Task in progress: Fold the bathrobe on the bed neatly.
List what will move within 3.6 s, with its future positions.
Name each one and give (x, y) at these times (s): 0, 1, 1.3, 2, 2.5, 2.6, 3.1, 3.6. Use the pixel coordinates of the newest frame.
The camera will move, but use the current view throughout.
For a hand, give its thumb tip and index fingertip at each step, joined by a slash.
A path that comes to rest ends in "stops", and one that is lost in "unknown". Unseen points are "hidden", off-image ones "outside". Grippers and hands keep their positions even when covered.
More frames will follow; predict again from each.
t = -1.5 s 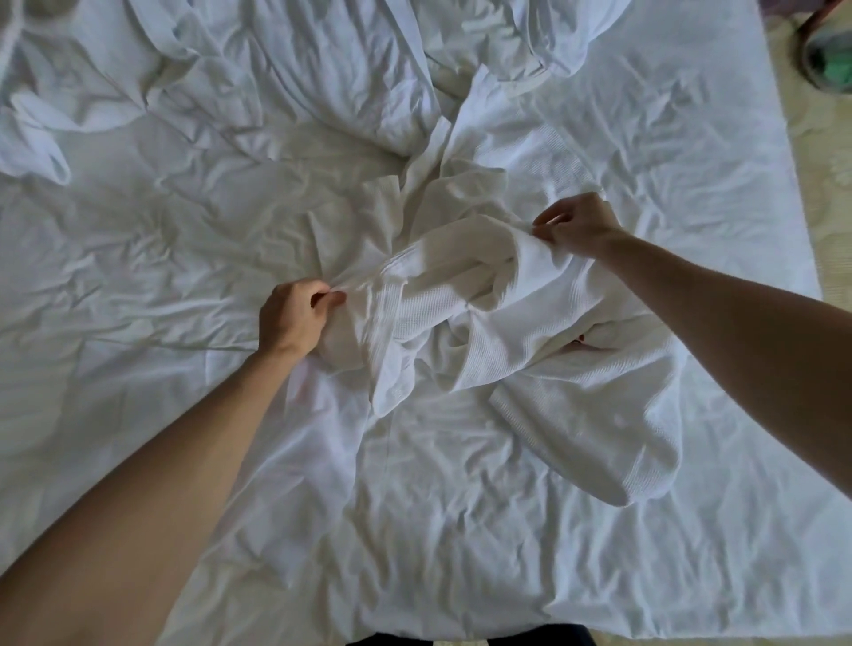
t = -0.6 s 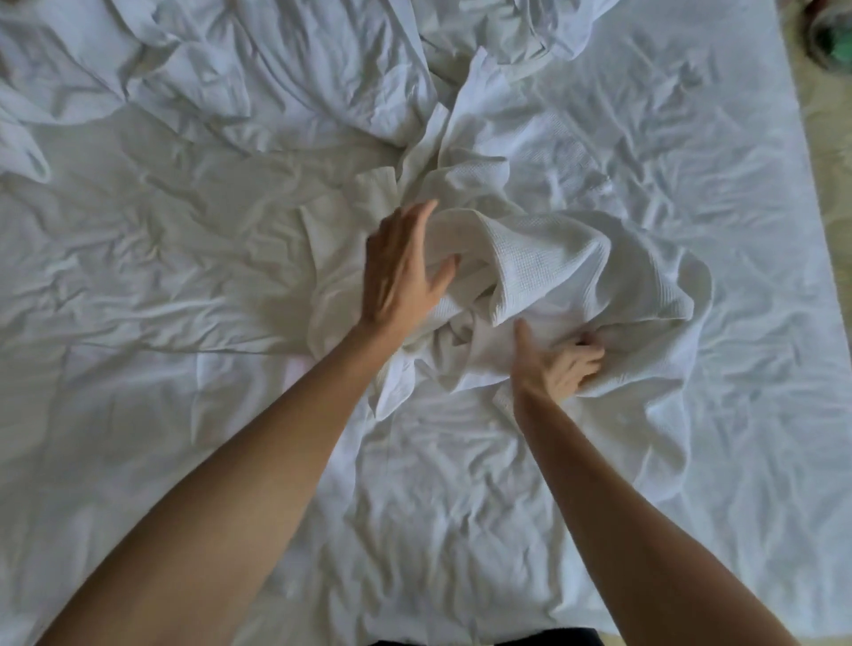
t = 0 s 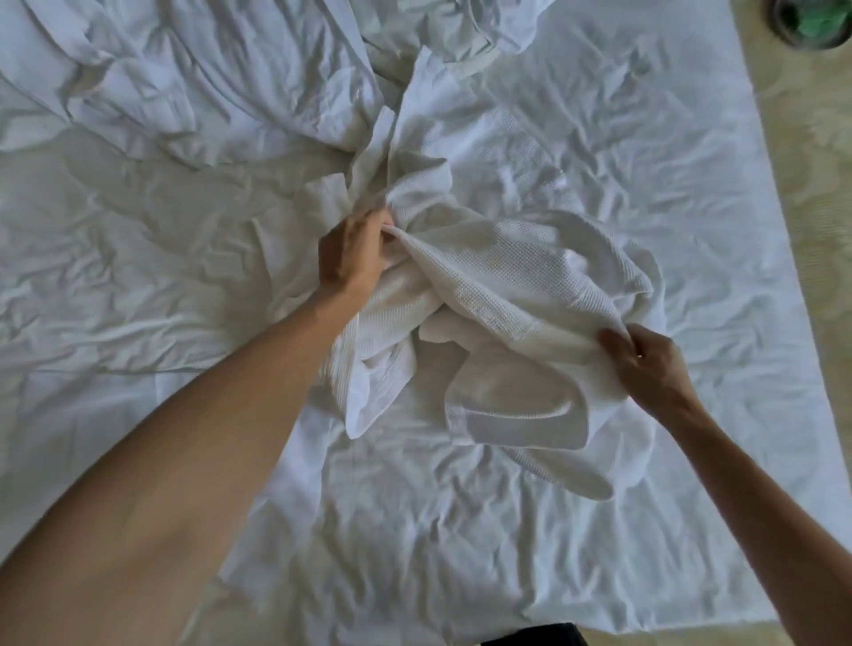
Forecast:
white bathrobe with red logo: (486, 293) (477, 310) (476, 309) (463, 317) (466, 316) (466, 321) (487, 333) hidden
left hand: (374, 232)/(387, 229) (314, 305)/(321, 299) (329, 328)/(316, 309) (325, 319)/(318, 311) (352, 316)/(334, 303) (340, 317)/(329, 305) (279, 236)/(259, 263) unknown
right hand: (605, 331)/(614, 359) (583, 238)/(581, 253) (554, 272)/(554, 276) (486, 257)/(481, 242) (509, 246)/(513, 251) (512, 246)/(515, 253) (648, 152)/(655, 182) unknown

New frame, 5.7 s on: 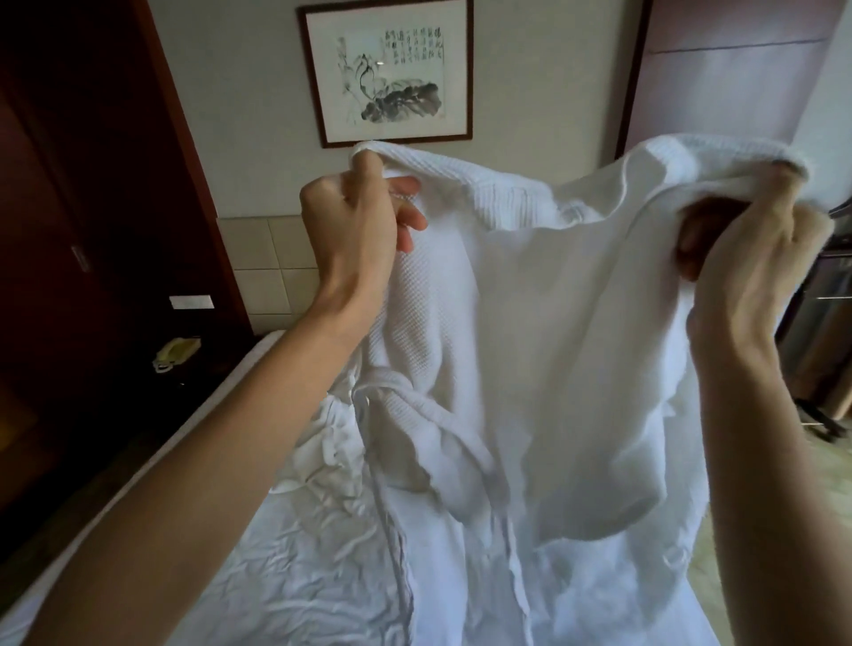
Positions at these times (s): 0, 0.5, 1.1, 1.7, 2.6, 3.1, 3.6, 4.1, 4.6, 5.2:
white bathrobe with red logo: hidden hidden (481, 506) (473, 579) (464, 612) (467, 612) (491, 605) (533, 628) stops

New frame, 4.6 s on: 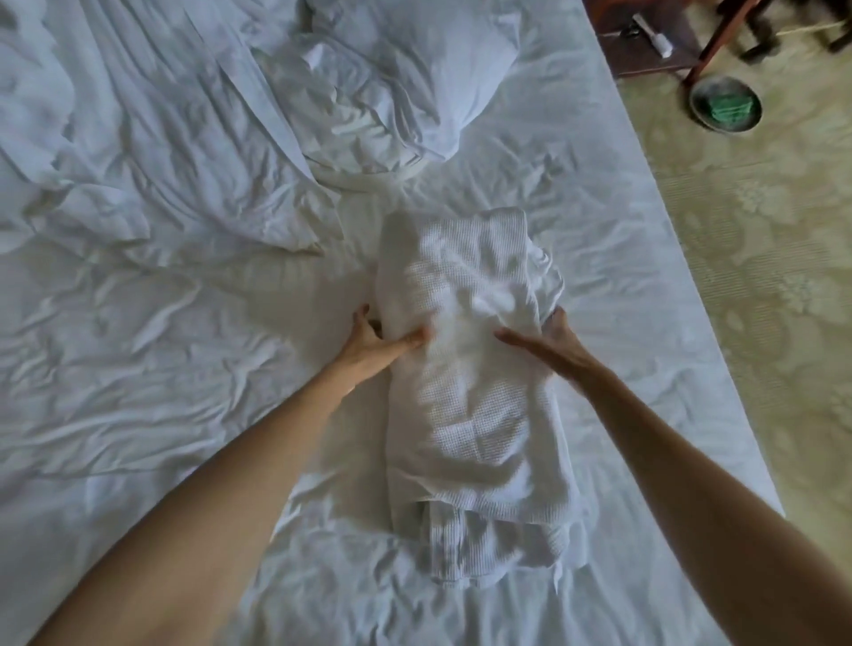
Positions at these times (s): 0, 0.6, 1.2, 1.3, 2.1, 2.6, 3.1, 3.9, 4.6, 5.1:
white bathrobe with red logo: (473, 386) (470, 387) (477, 476) (477, 481) (473, 477) (365, 509) outside outside outside outside
left hand: (433, 331)/(369, 304) (439, 377)/(431, 331) (436, 402)/(443, 402) (427, 409)/(437, 409) (464, 458)/(428, 437) (328, 503)/(317, 456) outside outside outside outside
right hand: (492, 335)/(530, 305) (488, 369)/(478, 334) (506, 425)/(490, 414) (515, 428)/(495, 416) (493, 464)/(493, 438) (389, 492)/(388, 485) outside outside outside outside

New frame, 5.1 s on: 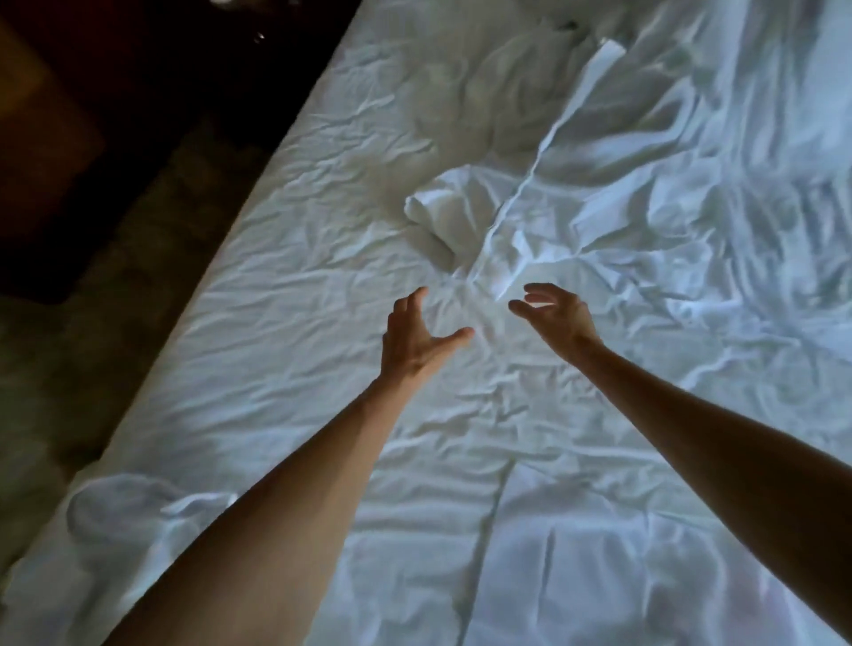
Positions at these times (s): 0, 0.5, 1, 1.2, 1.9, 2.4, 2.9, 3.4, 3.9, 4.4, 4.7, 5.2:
white bathrobe with blue logo: (572, 187) (588, 179) (546, 221) (543, 226) (557, 211) (540, 237) (510, 348) (505, 370) (500, 404) (503, 460) (515, 466) (488, 450)
left hand: (471, 328)/(426, 290) (499, 286)/(466, 248) (506, 362)/(487, 379) (505, 378)/(488, 386) (589, 240)/(542, 173) (515, 280)/(517, 288) (459, 493)/(477, 495) (509, 335)/(436, 302) (405, 378)/(390, 375) (413, 477)/(388, 472) (483, 408)/(463, 369) (458, 416)/(439, 416)
right hand: (508, 304)/(521, 293) (499, 262)/(515, 271) (504, 360)/(492, 391) (502, 376)/(498, 396) (605, 179)/(661, 163) (589, 258)/(588, 269) (522, 473)/(527, 486) (544, 321)/(571, 357) (628, 428)/(619, 438) (650, 540)/(643, 556) (595, 426)/(628, 408) (519, 302)/(570, 300)

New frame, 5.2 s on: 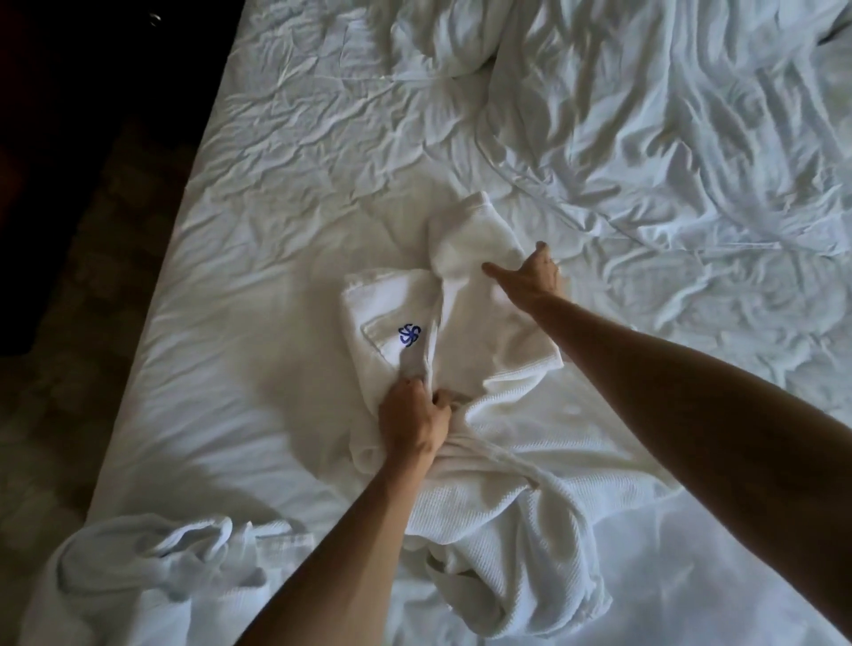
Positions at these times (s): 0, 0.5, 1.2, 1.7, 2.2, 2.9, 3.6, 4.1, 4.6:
white bathrobe with blue logo: (479, 420) (475, 440) (509, 454) (509, 447) (545, 466) (531, 444) (505, 464) (523, 475) (530, 476)
left hand: (443, 391)/(425, 394) (388, 330)/(412, 366) (515, 341)/(521, 304) (497, 345)/(538, 313) (585, 393)/(627, 328) (324, 304)/(311, 287) (201, 473)/(192, 472) (382, 356)/(380, 334) (547, 351)/(517, 351)
right hand: (485, 262)/(539, 249) (476, 415)/(495, 426) (553, 368)/(557, 350) (522, 337)/(516, 339) (549, 496)/(591, 523) (672, 401)/(677, 407) (758, 466)/(760, 473) (764, 434)/(780, 493) (686, 444)/(691, 474)

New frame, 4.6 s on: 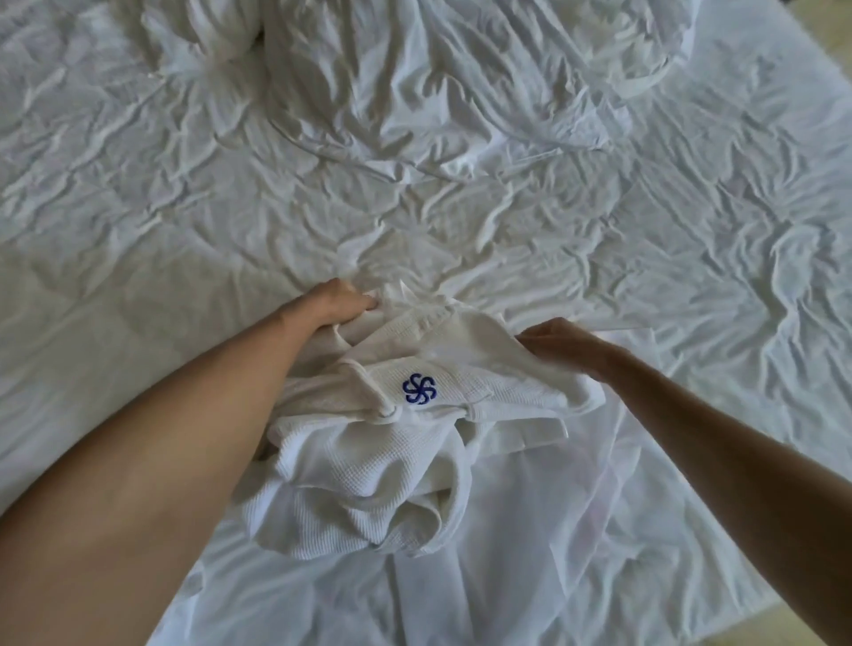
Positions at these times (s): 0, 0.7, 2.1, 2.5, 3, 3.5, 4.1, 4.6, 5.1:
white bathrobe with blue logo: (393, 420) (386, 424) (377, 441) (376, 438) (376, 427) (375, 420) (343, 397) hidden hidden
left hand: (379, 302)/(360, 312) (330, 323)/(334, 327) (251, 317)/(232, 326) (220, 348)/(231, 338) (203, 307)/(216, 304) (255, 313)/(246, 318) (77, 219)/(69, 271) unknown
right hand: (508, 342)/(523, 366) (507, 343)/(533, 386) (495, 371)/(496, 354) (497, 393)/(507, 376) (506, 344)/(515, 344) (502, 327)/(508, 322) (541, 187)/(575, 196) unknown

